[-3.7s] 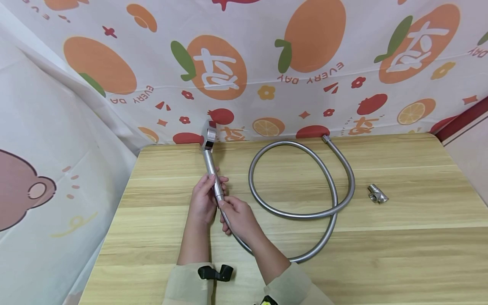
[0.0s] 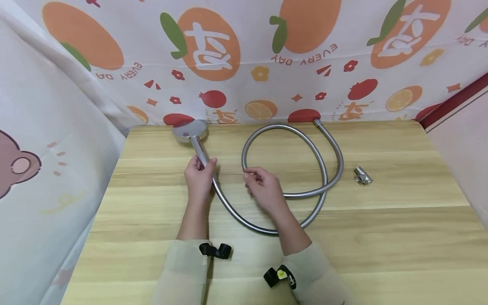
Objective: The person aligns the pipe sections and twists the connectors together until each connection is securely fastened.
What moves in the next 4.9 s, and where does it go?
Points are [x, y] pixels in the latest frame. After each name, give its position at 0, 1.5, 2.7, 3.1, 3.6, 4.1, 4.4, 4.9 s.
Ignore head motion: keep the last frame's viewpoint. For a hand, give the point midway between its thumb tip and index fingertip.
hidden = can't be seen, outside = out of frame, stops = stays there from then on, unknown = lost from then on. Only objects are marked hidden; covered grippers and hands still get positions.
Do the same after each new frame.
small metal valve connector: [363, 176] [363, 176] [360, 177] [282, 164] [285, 166] [286, 163] [285, 162] [283, 160]
left hand: [197, 157] [288, 163] [351, 181] [276, 158] [274, 161] [275, 161] [275, 160] [271, 158]
right hand: [232, 173] [380, 168] [384, 170] [349, 160] [323, 138] [312, 143] [309, 142] [298, 139]

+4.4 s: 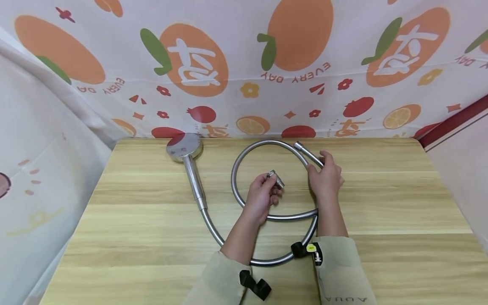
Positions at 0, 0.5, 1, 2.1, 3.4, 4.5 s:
flexible metal shower hose: [284, 219] [285, 221] [284, 230] stops
small metal valve connector: [276, 179] [274, 176] [266, 172] [260, 166] stops
left hand: [265, 176] [261, 174] [252, 170] [247, 164] [247, 166] [250, 167]
right hand: [302, 157] [290, 155] [280, 158] [266, 167] [265, 170] [263, 171]

